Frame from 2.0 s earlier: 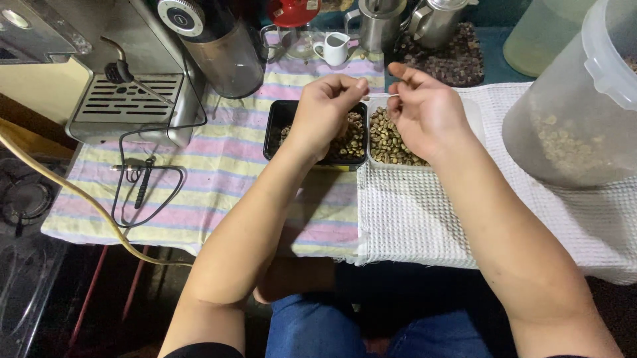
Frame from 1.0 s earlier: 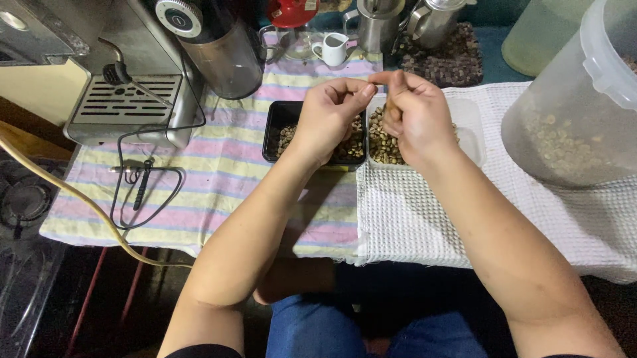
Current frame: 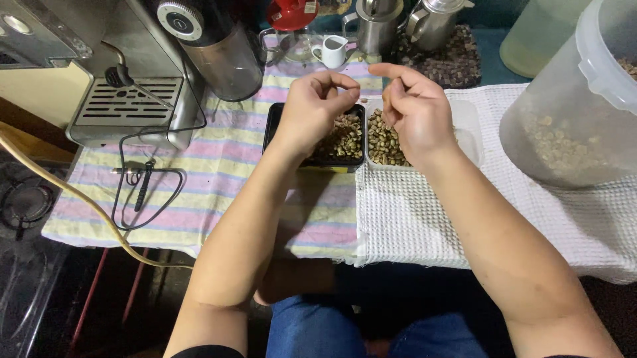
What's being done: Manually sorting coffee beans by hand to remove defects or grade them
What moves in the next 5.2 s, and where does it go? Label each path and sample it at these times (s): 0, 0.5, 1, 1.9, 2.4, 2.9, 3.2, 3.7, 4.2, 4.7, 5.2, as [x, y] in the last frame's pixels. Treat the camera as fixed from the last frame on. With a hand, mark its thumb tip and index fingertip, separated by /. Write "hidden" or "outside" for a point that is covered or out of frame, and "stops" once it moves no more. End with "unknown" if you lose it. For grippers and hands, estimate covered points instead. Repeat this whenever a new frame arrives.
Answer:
left hand: [359, 92]/[356, 89] [375, 87]/[380, 98] [371, 106]/[370, 85] [372, 94]/[368, 95] [374, 101]/[373, 94] [382, 109]/[385, 95] [372, 101]/[377, 93] [370, 95]/[368, 89] [368, 99]/[370, 93] [373, 94]/[370, 98] [374, 93]/[377, 100]
right hand: [391, 82]/[370, 69] [379, 84]/[365, 84] [376, 91]/[372, 90] [400, 87]/[389, 64] [396, 87]/[387, 76] [386, 81]/[381, 82] [382, 85]/[374, 83] [379, 93]/[374, 92] [374, 91]/[372, 100] [400, 76]/[395, 66] [382, 85]/[374, 87]

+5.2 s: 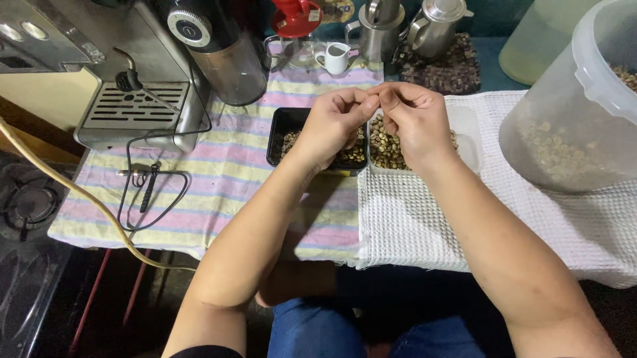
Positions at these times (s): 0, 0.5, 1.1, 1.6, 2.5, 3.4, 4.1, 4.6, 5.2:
left hand: [377, 98]/[379, 105] [374, 93]/[374, 103] [370, 91]/[371, 96] [308, 81]/[354, 84] [374, 98]/[377, 107] [372, 99]/[372, 99] [320, 73]/[359, 76] [314, 78]/[349, 86] [316, 78]/[353, 75]
right hand: [384, 91]/[376, 93] [380, 100]/[382, 85] [391, 101]/[388, 83] [343, 131]/[345, 125] [379, 100]/[382, 98] [379, 102]/[384, 87] [340, 134]/[336, 102] [349, 124]/[350, 117] [356, 116]/[346, 118]

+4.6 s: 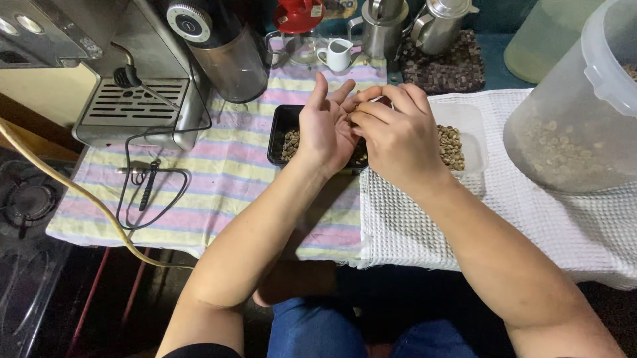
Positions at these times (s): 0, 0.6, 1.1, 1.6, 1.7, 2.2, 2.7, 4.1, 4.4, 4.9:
left hand: [316, 76]/[352, 84] [318, 75]/[356, 73] [324, 76]/[377, 78] [321, 74]/[378, 75] [321, 73]/[378, 77] [325, 71]/[382, 75] [326, 70]/[384, 74] [328, 84]/[370, 93] [335, 79]/[364, 92] [352, 80]/[368, 93]
right hand: [351, 124]/[352, 116] [358, 115]/[349, 117] [361, 114]/[355, 119] [362, 111]/[358, 115] [362, 107]/[355, 118] [366, 109]/[355, 116] [363, 112]/[354, 117] [347, 99]/[347, 107] [347, 80]/[342, 88] [352, 70]/[353, 69]

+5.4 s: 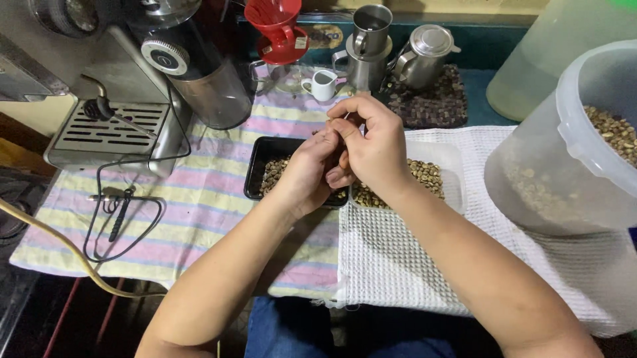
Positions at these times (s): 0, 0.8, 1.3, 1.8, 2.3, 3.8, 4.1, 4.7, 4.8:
left hand: [335, 126]/[349, 139] [337, 120]/[349, 130] [356, 137]/[357, 128] [351, 131]/[349, 137] [355, 143]/[355, 135] [349, 140]/[351, 139] [350, 134]/[347, 141] [349, 138]/[350, 141] [336, 141]/[339, 136]
right hand: [332, 116]/[329, 113] [387, 115]/[379, 111] [360, 136]/[357, 138] [364, 130]/[359, 132] [359, 135]/[351, 147] [372, 120]/[354, 134] [357, 136]/[353, 129] [350, 141]/[348, 127] [365, 138]/[355, 123]

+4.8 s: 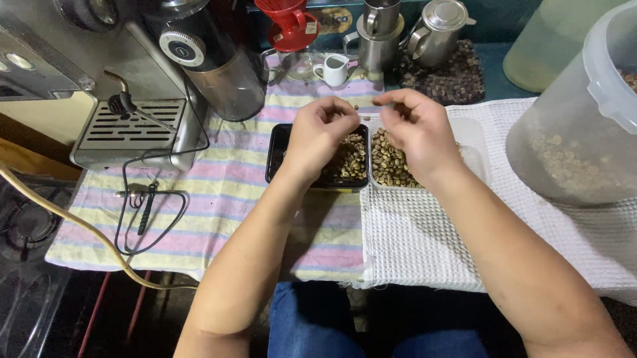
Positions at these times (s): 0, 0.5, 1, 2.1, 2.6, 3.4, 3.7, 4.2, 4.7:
left hand: [356, 121]/[359, 116] [372, 129]/[373, 116] [374, 124]/[376, 118] [370, 122]/[372, 114] [366, 115]/[367, 110] [351, 120]/[359, 106] [375, 123]/[378, 123] [367, 113]/[371, 111] [369, 112]/[370, 116]
right hand: [385, 117]/[375, 103] [386, 106]/[374, 104] [389, 104]/[376, 105] [376, 116]/[372, 119] [381, 115]/[378, 112] [396, 107]/[380, 95] [388, 100]/[381, 106] [387, 103]/[379, 103] [377, 113]/[380, 105]

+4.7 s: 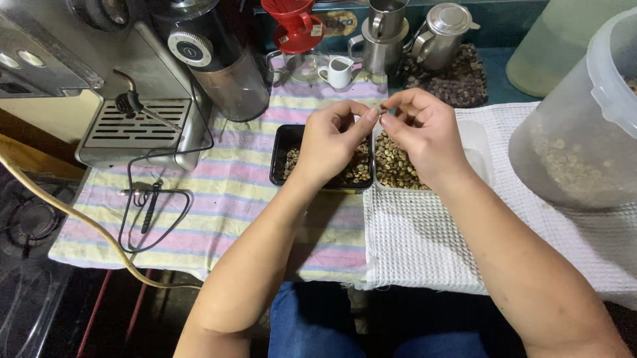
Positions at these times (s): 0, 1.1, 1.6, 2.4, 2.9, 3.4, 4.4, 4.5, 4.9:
left hand: [373, 113]/[375, 117] [388, 139]/[391, 123] [371, 118]/[373, 116] [375, 124]/[377, 116] [369, 112]/[370, 110] [399, 119]/[401, 120] [325, 90]/[346, 93] [319, 92]/[347, 93] [315, 91]/[358, 88]
right hand: [382, 114]/[384, 106] [412, 106]/[405, 90] [388, 106]/[386, 104] [383, 118]/[384, 106] [390, 125]/[391, 103] [385, 112]/[395, 103] [356, 141]/[349, 126] [347, 147]/[342, 124] [353, 139]/[359, 135]

